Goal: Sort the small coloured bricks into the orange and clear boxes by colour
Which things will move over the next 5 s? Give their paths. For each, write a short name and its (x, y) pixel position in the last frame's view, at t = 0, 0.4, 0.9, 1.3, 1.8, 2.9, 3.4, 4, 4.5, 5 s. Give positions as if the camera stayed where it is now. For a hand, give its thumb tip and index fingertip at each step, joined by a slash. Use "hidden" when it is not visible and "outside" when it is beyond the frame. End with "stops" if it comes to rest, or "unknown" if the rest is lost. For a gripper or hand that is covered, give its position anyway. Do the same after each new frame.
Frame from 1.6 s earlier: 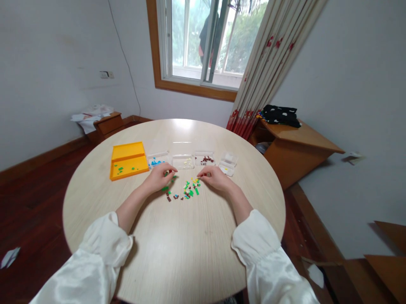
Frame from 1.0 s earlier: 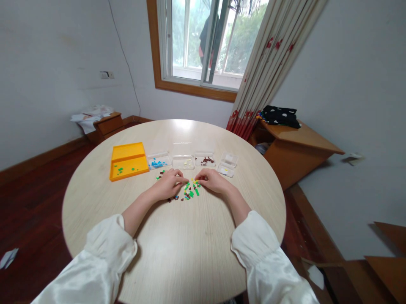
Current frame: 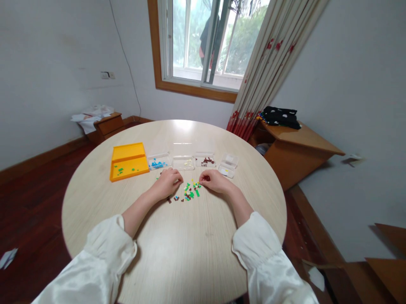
small yellow brick: (200, 182) (200, 180) (208, 163) (224, 163) (228, 171) stops
small yellow brick: hidden hidden (193, 181) (193, 181) (193, 181) (192, 180) (193, 181) (195, 181) (196, 179) (227, 162)
right hand: (200, 183)/(199, 184) (201, 181)/(200, 183) (211, 166)/(206, 165) (226, 165)/(223, 164) (206, 187)/(206, 184) (194, 180)/(189, 180) (194, 180)/(191, 182) (196, 180)/(193, 182) (196, 177)/(194, 179) (230, 163)/(226, 163)

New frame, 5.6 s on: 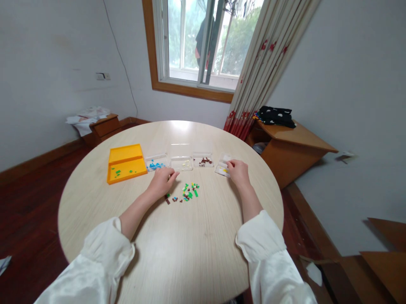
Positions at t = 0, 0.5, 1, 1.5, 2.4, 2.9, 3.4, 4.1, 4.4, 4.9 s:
left hand: (178, 173)/(173, 182) (177, 176)/(178, 177) (179, 174)/(178, 178) (184, 177)/(183, 183) (180, 185)/(188, 185) (181, 185)/(186, 186) (180, 184)/(183, 187) stops
right hand: (228, 163)/(224, 165) (225, 162)/(222, 164) (191, 175)/(189, 170) (183, 179)/(183, 179) (227, 166)/(225, 166) (194, 178)/(194, 180) (192, 183)/(192, 185) stops

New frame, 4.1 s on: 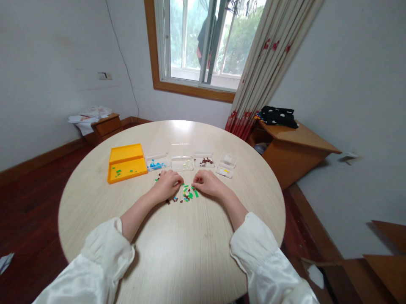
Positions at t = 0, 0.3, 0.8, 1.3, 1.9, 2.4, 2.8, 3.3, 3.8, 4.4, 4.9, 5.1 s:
small green brick: (184, 185) (185, 184) (182, 184) (164, 164) (148, 157) (133, 157) (133, 158) hidden hidden hidden hidden hidden
small light green brick: hidden hidden hidden hidden hidden hidden (187, 186) (187, 185) (187, 177) (183, 177) (142, 159) (138, 160)
left hand: (180, 183)/(183, 186) (182, 185)/(185, 186) (182, 183)/(182, 185) (163, 166)/(165, 167) (148, 156)/(148, 164) (134, 156)/(134, 162) (132, 160)/(135, 160) (133, 160)/(136, 160) (180, 177)/(180, 176) (180, 178)/(179, 181) (141, 159)/(141, 166) (135, 161)/(137, 168)
right hand: (193, 184)/(194, 186) (193, 184)/(192, 187) (193, 184)/(192, 186) (212, 164)/(209, 166) (213, 166)/(209, 167) (187, 185)/(184, 185) (190, 187)/(185, 189) (190, 184)/(187, 187) (190, 178)/(187, 179) (187, 181)/(185, 181) (185, 191)/(183, 192) (186, 191)/(184, 193)

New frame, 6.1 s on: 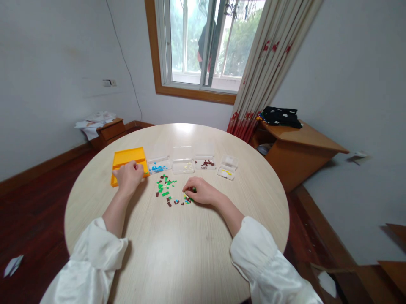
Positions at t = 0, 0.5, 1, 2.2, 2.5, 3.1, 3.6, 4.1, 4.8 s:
small cream brick: (184, 192) (186, 187) (187, 183) (193, 176) (192, 174) (191, 167) hidden hidden hidden
small green brick: hidden hidden (174, 182) (174, 182) (174, 182) (174, 182) (174, 181) (174, 180) (135, 160)
left hand: (138, 165)/(139, 172) (146, 164)/(146, 172) (149, 164)/(148, 172) (150, 164)/(149, 172) (150, 164)/(149, 172) (159, 168)/(158, 174) (174, 182)/(174, 182) (175, 180)/(176, 183) (134, 162)/(137, 162)
right hand: (188, 192)/(183, 194) (187, 187)/(185, 190) (189, 184)/(186, 185) (194, 178)/(190, 178) (194, 177)/(190, 176) (193, 176)/(188, 164) (189, 181)/(181, 178) (188, 184)/(180, 182) (175, 194)/(167, 189)

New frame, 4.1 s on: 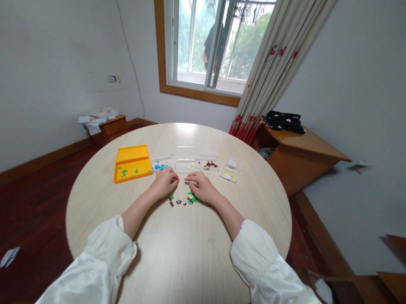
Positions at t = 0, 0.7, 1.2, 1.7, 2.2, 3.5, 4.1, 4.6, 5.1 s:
small green brick: (177, 180) (139, 157) (146, 160) hidden hidden hidden hidden hidden hidden
left hand: (178, 180)/(178, 183) (138, 159)/(141, 160) (143, 161)/(145, 160) (158, 163)/(159, 163) (167, 169)/(168, 169) (164, 166)/(164, 169) (137, 162)/(136, 166) (137, 163)/(136, 168) (150, 162)/(149, 166)
right hand: (191, 184)/(183, 182) (178, 194)/(170, 188) (180, 192)/(173, 191) (179, 190)/(174, 191) (185, 187)/(180, 190) (183, 182)/(175, 179) (177, 190)/(169, 184) (180, 188)/(173, 191) (180, 188)/(176, 192)

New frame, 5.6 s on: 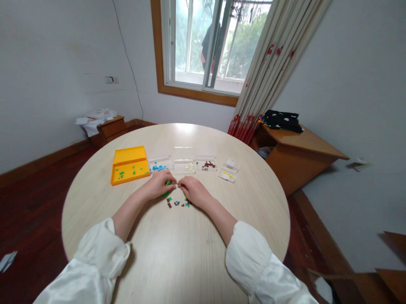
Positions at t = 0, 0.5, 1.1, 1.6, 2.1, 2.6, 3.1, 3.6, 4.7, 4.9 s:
small cream brick piece: (177, 185) (180, 178) (181, 180) (182, 182) (182, 179) (182, 180) (183, 182) (183, 182) stops
left hand: (175, 185)/(176, 186) (177, 182)/(179, 184) (181, 183)/(181, 183) (182, 184)/(183, 185) (182, 179)/(182, 180) (183, 181)/(184, 181) (185, 185)/(183, 186) (185, 184)/(184, 184) (184, 180)/(183, 183) (184, 179)/(182, 181)
right hand: (181, 186)/(177, 187) (184, 180)/(180, 180) (181, 182)/(188, 172) (181, 186)/(189, 171) (181, 180)/(187, 172) stops

